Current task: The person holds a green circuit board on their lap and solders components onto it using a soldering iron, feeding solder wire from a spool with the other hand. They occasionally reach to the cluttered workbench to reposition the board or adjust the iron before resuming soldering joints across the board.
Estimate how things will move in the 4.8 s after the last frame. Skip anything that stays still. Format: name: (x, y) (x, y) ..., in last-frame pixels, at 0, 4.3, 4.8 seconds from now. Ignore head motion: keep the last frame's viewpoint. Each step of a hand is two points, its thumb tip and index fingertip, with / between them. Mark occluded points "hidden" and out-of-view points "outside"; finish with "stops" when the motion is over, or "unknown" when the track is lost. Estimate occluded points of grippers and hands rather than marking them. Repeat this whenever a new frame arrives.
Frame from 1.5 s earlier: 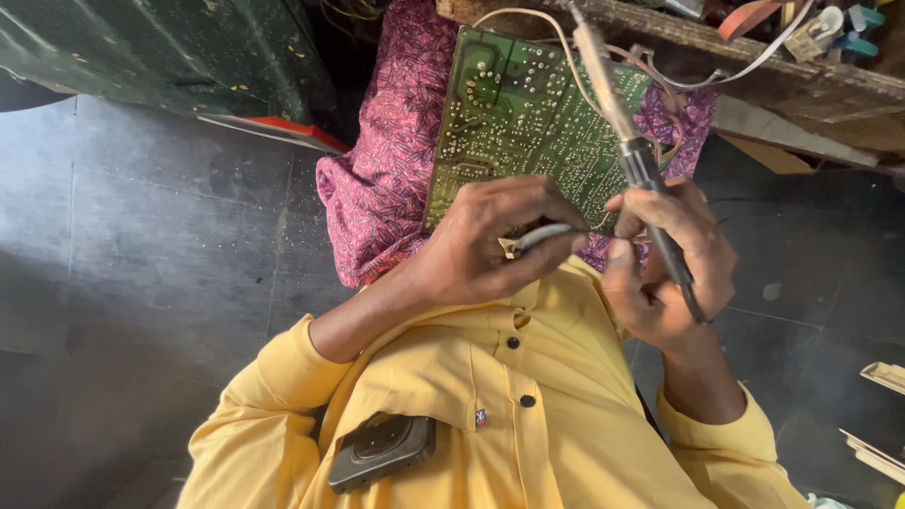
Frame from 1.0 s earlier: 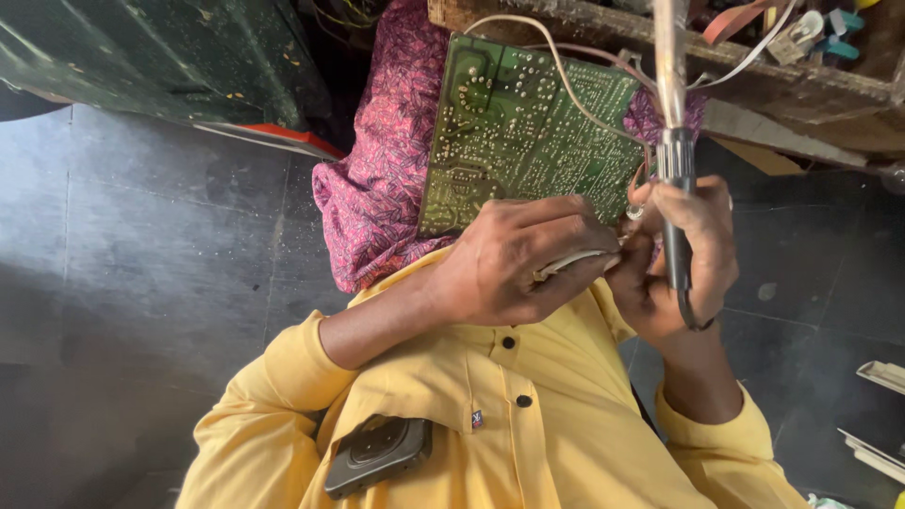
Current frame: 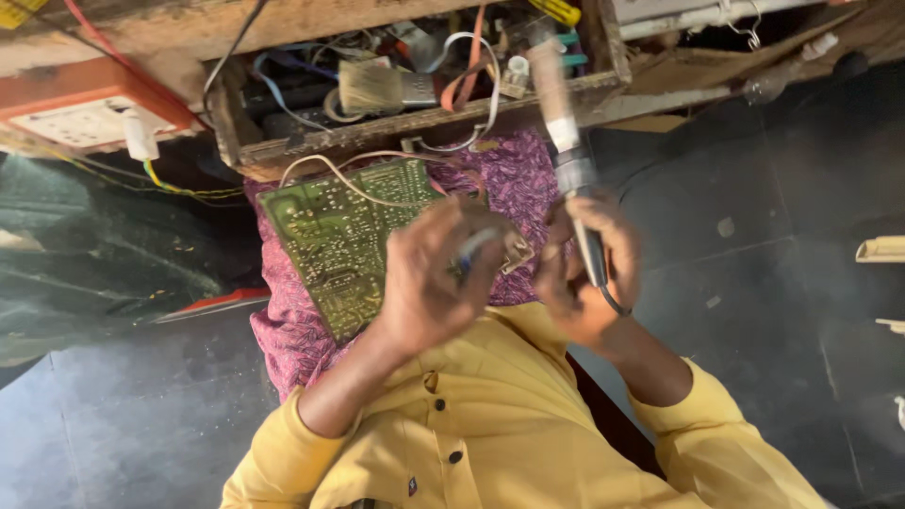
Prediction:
soldering iron with black handle: (574, 170) outside outside
right hand: (542, 250)/(572, 210) outside outside

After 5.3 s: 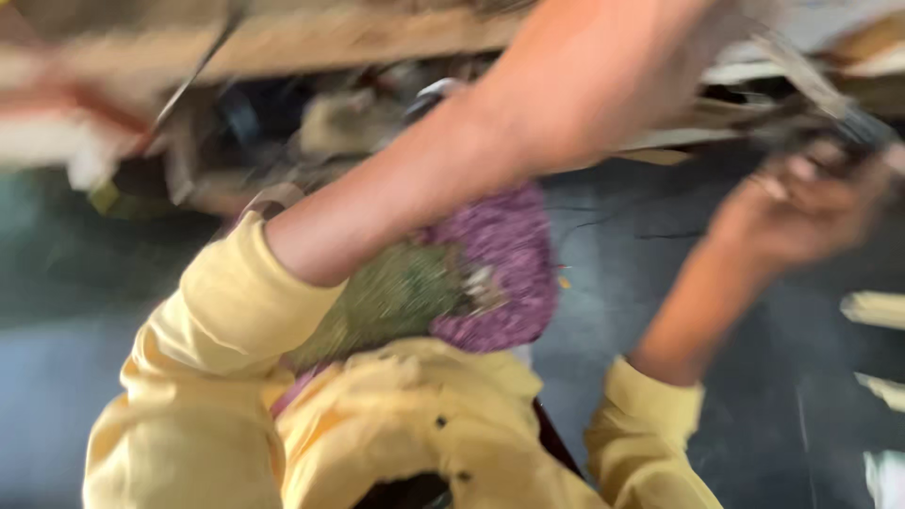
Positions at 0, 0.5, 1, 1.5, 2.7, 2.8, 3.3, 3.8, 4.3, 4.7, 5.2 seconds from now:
soldering iron with black handle: (855, 124) (514, 267) (396, 312) (388, 310) (379, 320) (375, 321) (367, 326) (363, 326) (355, 326) (356, 323) (363, 314)
small grey solder wire spool: hidden (221, 321) (279, 297) (278, 296) (263, 301) stops
right hand: (876, 182)/(842, 169) (548, 292)/(555, 267) (414, 330)/(413, 302) (405, 331)/(402, 307) (394, 338)/(383, 325) (392, 338)/(382, 326) (383, 343)/(369, 332) (379, 345)/(363, 333) (371, 347)/(356, 334) (372, 343)/(358, 328) (380, 328)/(364, 311)

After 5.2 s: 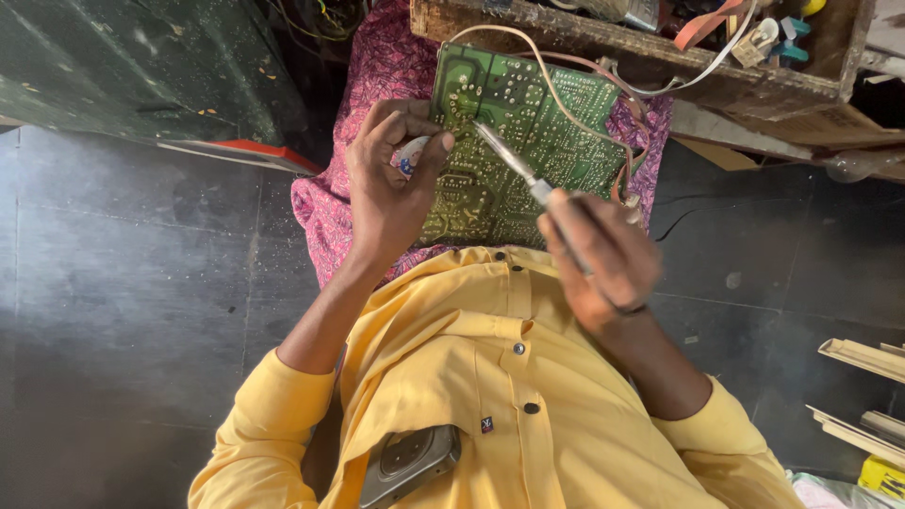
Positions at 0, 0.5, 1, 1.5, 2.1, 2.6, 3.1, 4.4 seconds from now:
soldering iron with black handle: (543, 194) (533, 206) (510, 214) (509, 208) (509, 205) (510, 202) (513, 201) (633, 176)
small grey solder wire spool: (410, 154) (408, 160) (409, 160) (410, 157) (411, 156) (413, 155) (414, 154) (486, 263)
left hand: (447, 140)/(437, 133) (446, 141)/(439, 139) (446, 143)/(439, 141) (450, 140)/(440, 139) (450, 139)/(441, 137) (450, 141)/(440, 136) (451, 141)/(441, 136) (520, 209)/(522, 225)
right hand: (545, 216)/(558, 188) (535, 233)/(547, 212) (503, 247)/(516, 215) (504, 242)/(513, 211) (503, 239)/(512, 207) (506, 237)/(513, 204) (509, 234)/(516, 201) (660, 218)/(674, 186)

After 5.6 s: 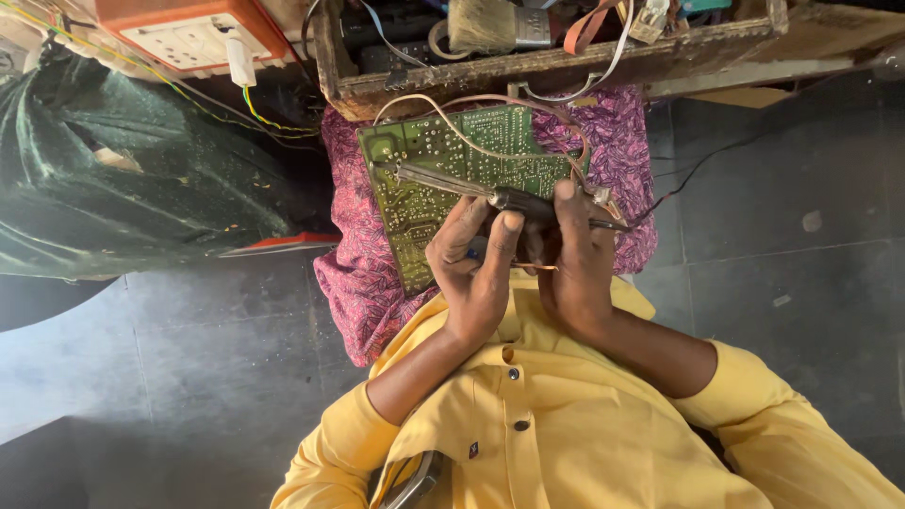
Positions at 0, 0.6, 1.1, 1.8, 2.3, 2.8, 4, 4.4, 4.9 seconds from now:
soldering iron with black handle: (509, 199) (509, 193) (601, 156) (535, 190) (513, 206) (510, 205) (450, 220) (482, 230) (500, 215)
small grey solder wire spool: (472, 254) (428, 237) (396, 224) (380, 198) (382, 198) (382, 191) (323, 211) (347, 209) (375, 198)
left hand: (513, 210)/(513, 208) (512, 210)/(516, 203) (416, 216)/(400, 203) (400, 184)/(392, 176) (395, 183)/(393, 181) (397, 179)/(393, 176) (354, 206)/(356, 197) (375, 191)/(367, 182) (388, 186)/(388, 183)
right hand: (567, 184)/(542, 202) (580, 190)/(544, 207) (665, 182)/(637, 152) (549, 215)/(559, 178) (528, 233)/(533, 198) (523, 230)/(530, 198) (458, 268)/(467, 229) (491, 248)/(499, 222) (514, 237)/(518, 215)

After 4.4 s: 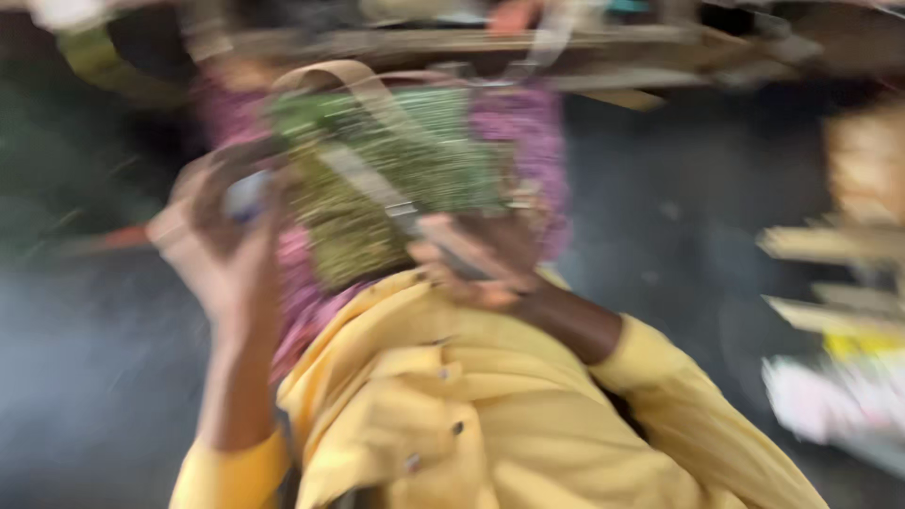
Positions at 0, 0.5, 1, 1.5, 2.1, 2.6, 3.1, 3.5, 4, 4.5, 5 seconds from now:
soldering iron with black handle: (410, 221) (429, 204) (434, 206) (431, 203) (423, 207) (420, 212) (429, 204) (415, 211) (418, 207) (419, 203) (422, 201)
small grey solder wire spool: (246, 195) (281, 182) (285, 184) (283, 178) (285, 184) (288, 190) (288, 188) (291, 185) stops
left hand: (282, 175)/(271, 164) (298, 169)/(297, 165) (308, 167)/(305, 164) (304, 164)/(301, 162) (313, 161)/(304, 154) (318, 165)/(310, 160) (316, 160)/(310, 161) (319, 159)/(313, 160) (316, 154)/(310, 155) stops
right hand: (420, 240)/(429, 212) (443, 228)/(449, 205) (446, 231)/(454, 207) (444, 228)/(451, 205) (433, 227)/(444, 204) (428, 229)/(433, 217) (437, 225)/(444, 204) (423, 230)/(429, 218) (424, 225)/(430, 209) (426, 221)/(431, 206) (428, 220)/(433, 201)

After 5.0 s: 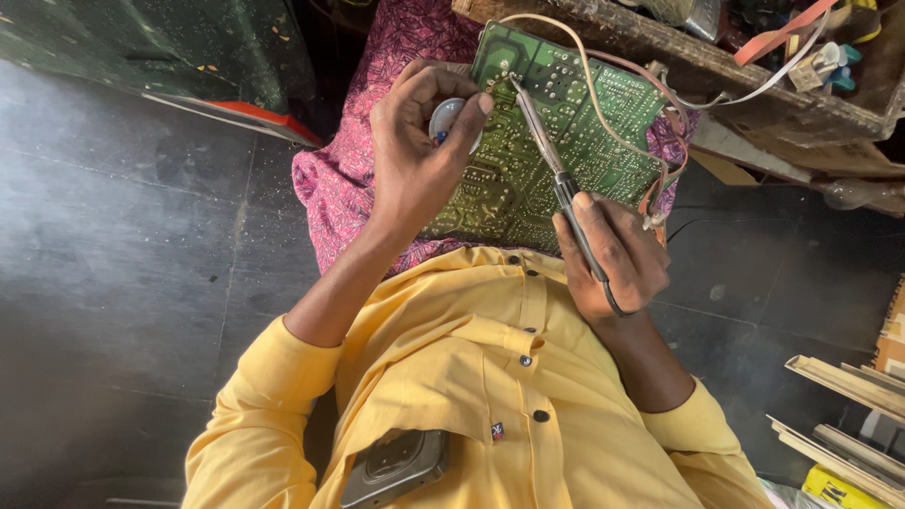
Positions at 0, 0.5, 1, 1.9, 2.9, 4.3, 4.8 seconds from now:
soldering iron with black handle: (566, 188) (564, 188) (565, 188) (574, 192) (573, 214) (593, 190) (589, 184)
left hand: (487, 101)/(476, 101) (491, 104)/(478, 103) (491, 103)/(476, 102) (490, 114)/(483, 105) (271, 206)/(264, 208) (495, 104)/(485, 111) (497, 102)/(487, 114)
right hand: (558, 209)/(582, 193) (557, 209)/(581, 194) (558, 209)/(582, 194) (571, 218)/(593, 201) (586, 255)/(617, 215) (597, 215)/(624, 186) (591, 211)/(620, 182)

